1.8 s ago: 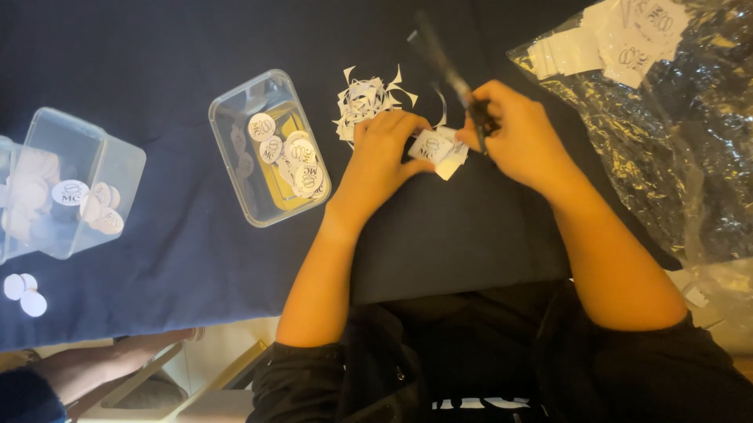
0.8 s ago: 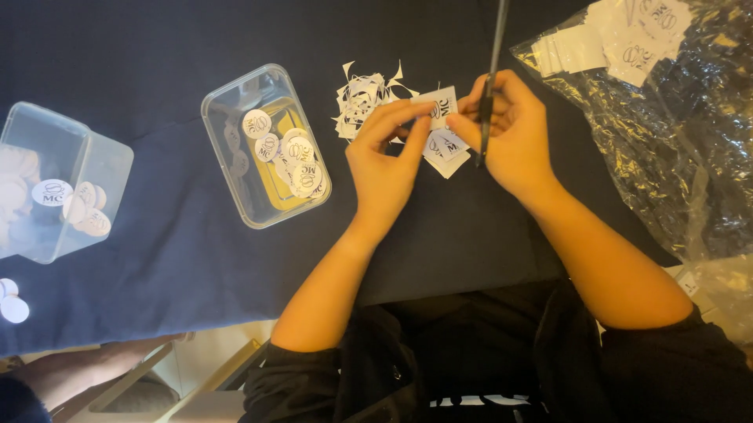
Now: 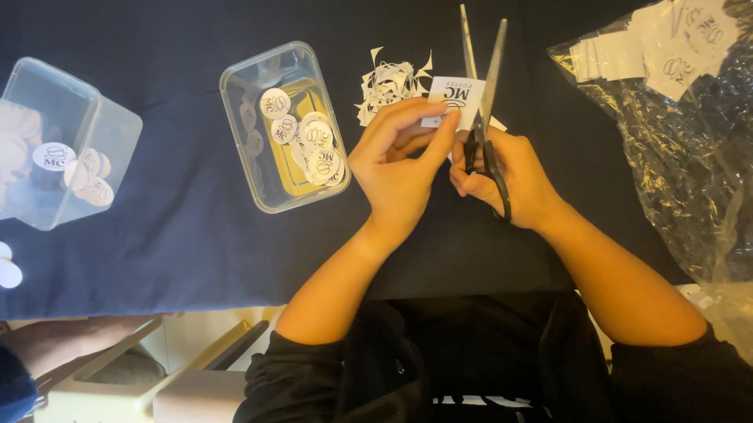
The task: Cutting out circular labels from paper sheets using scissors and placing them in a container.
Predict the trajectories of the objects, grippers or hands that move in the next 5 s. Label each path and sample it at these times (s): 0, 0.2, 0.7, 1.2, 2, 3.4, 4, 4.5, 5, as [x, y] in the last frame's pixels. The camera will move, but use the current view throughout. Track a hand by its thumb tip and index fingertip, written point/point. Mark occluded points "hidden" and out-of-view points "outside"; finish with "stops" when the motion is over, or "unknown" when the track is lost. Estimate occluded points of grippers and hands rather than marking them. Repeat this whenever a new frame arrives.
white paper label with MC logo: [454, 102] [446, 98] [453, 106] [449, 105] [440, 97] [445, 93] [446, 94] [438, 92] [445, 97]
left hand: [456, 115]/[438, 101] [447, 110]/[429, 91] [460, 121]/[439, 96] [453, 117]/[435, 95] [449, 109]/[432, 84] [443, 114]/[424, 78] [445, 116]/[425, 80] [432, 105]/[418, 74] [438, 108]/[427, 77]
right hand: [453, 181]/[449, 161] [450, 190]/[446, 169] [446, 180]/[449, 175] [442, 180]/[444, 169] [446, 175]/[453, 172] [457, 173]/[470, 173] stops

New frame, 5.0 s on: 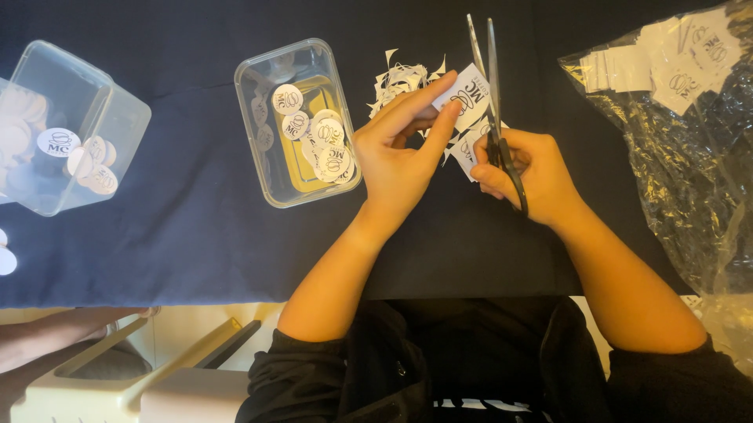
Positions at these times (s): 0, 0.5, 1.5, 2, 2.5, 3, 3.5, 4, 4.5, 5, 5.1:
left hand: [456, 108]/[448, 77] [451, 103]/[429, 70] [449, 102]/[436, 70] [451, 104]/[434, 70] [448, 101]/[432, 68] [442, 98]/[430, 74] [447, 102]/[439, 78] [440, 95]/[436, 72] [470, 119]/[455, 73] [466, 115]/[455, 72] [466, 114]/[454, 71]

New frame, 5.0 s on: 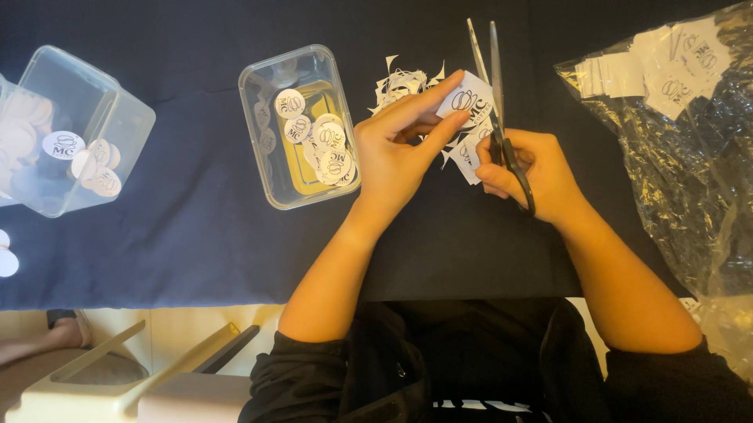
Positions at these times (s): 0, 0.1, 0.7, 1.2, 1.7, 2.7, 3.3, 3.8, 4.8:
left hand: [466, 119]/[454, 77] [466, 117]/[454, 76] [454, 112]/[445, 82] [461, 113]/[446, 82] [462, 114]/[447, 83] [457, 110]/[444, 81] [445, 103]/[426, 66] [461, 111]/[433, 66] [456, 110]/[434, 76]
right hand: [475, 171]/[490, 177] [473, 169]/[488, 173] [471, 170]/[490, 177] [469, 169]/[473, 164] [468, 169]/[472, 161] [468, 169]/[480, 168] [462, 168]/[483, 175] [460, 164]/[468, 167] [464, 167]/[466, 173]

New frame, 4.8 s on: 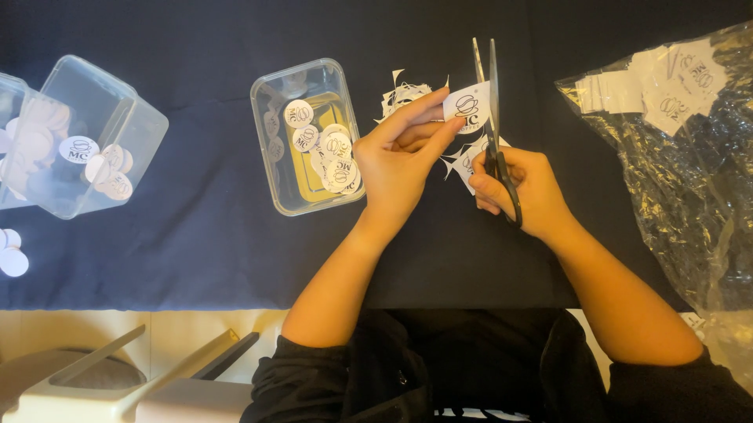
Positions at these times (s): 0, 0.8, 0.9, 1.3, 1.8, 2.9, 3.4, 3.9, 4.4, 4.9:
left hand: [461, 123]/[441, 90] [461, 122]/[448, 99] [462, 124]/[446, 98] [456, 119]/[444, 94] [457, 120]/[442, 84] [467, 128]/[457, 87] [460, 122]/[449, 83] [452, 117]/[445, 84] [461, 123]/[453, 91] [460, 123]/[454, 92]

